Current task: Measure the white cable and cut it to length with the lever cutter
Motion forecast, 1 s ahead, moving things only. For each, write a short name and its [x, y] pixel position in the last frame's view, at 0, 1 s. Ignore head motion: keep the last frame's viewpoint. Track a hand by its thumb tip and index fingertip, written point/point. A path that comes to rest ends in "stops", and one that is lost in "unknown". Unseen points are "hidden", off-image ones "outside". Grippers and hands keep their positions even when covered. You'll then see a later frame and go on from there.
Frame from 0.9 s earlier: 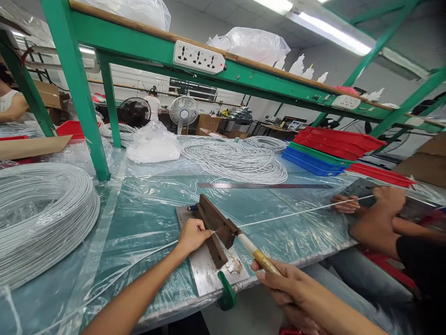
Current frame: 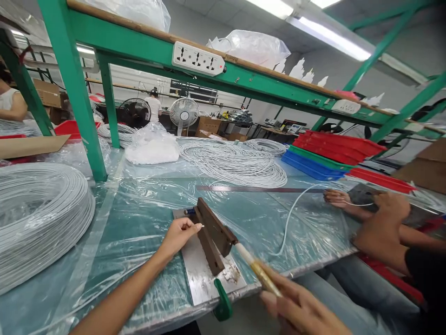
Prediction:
lever cutter arm with brass handle: [247, 256] [196, 155]
white cable: [195, 226] [184, 233]
left hand: [204, 225]/[193, 234] [189, 229]/[186, 246]
right hand: [263, 279]/[247, 253] [188, 148]/[194, 143]

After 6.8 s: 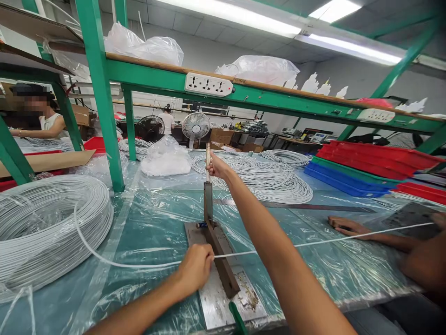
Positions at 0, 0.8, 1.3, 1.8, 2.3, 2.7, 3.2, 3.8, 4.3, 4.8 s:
lever cutter arm with brass handle: [208, 174] [264, 259] [264, 276] [264, 279] [263, 279] [266, 281] [266, 284] [269, 249] [222, 176] [207, 174]
white cable: [212, 257] [218, 253] [218, 254] [218, 253] [218, 253] [218, 254] [218, 254] [210, 248] [202, 243] [196, 237]
left hand: [208, 257]/[214, 264] [218, 252]/[209, 258] [217, 252]/[207, 257] [218, 252]/[207, 257] [217, 252]/[207, 256] [218, 251]/[207, 258] [220, 252]/[207, 257] [218, 244]/[206, 253] [212, 240]/[204, 248] [205, 232]/[204, 238]
right hand: [215, 152]/[205, 159] [281, 272]/[283, 282] [270, 309]/outside [266, 312]/outside [264, 318]/outside [257, 294]/[289, 328] [255, 310]/[282, 329] [277, 250]/[276, 261] [234, 152]/[229, 145] [200, 149]/[195, 150]

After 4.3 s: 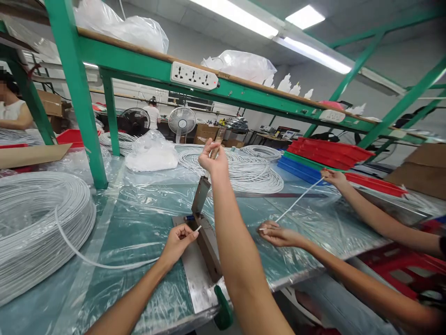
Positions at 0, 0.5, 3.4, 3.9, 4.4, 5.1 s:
lever cutter arm with brass handle: [208, 169] [194, 168] [196, 171] [196, 171] [196, 171] [208, 167]
white cable: [190, 234] [185, 229] [180, 264] [169, 259] [199, 247] [201, 244]
left hand: [200, 231]/[192, 239] [194, 224]/[192, 230] unknown
right hand: [219, 145]/[215, 139] [187, 143]/[182, 144] [179, 256]/[158, 261] [142, 254]/[128, 268] [191, 199]/[185, 212] [223, 139]/[207, 151]

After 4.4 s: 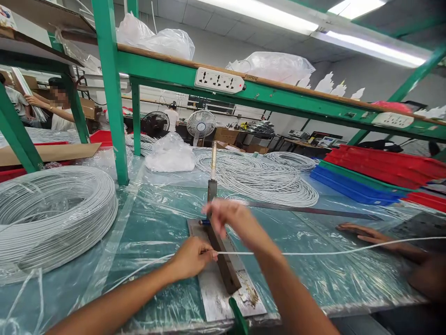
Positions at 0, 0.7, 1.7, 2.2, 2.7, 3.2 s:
lever cutter arm with brass handle: [213, 174] [228, 172] [267, 277] [268, 281] [265, 282] [234, 176]
white cable: [213, 252] [215, 250] [219, 252] [220, 253] [209, 247] [195, 245]
left hand: [215, 253]/[217, 265] [217, 249]/[212, 255] [218, 250]/[209, 256] [219, 250]/[209, 256] [219, 245]/[207, 253] [206, 240]/[199, 251]
right hand: [210, 202]/[203, 214] [246, 143]/[228, 155] [267, 305]/[287, 324] [270, 315]/[286, 329] [283, 321]/[264, 297] [263, 143]/[233, 157]

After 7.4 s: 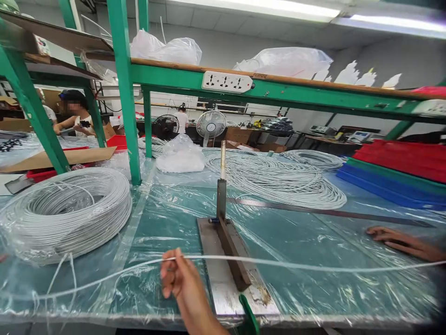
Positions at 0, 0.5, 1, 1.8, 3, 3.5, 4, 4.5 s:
lever cutter arm with brass handle: [223, 174] [223, 174] [223, 174] [238, 172] [274, 271] [248, 223] [232, 192] [220, 171]
white cable: [178, 258] [202, 254] [225, 254] [229, 250] [232, 251] [218, 246] [206, 244] [201, 244]
right hand: [179, 248]/[164, 260] [163, 251]/[149, 265] [219, 192]/[214, 197] [255, 149]/[237, 159] [274, 298]/[288, 314] unknown

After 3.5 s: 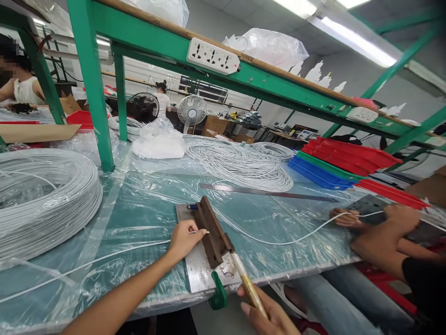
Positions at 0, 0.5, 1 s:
lever cutter arm with brass handle: [225, 209] [211, 179] [200, 158]
white cable: [195, 233] [184, 232] [179, 232]

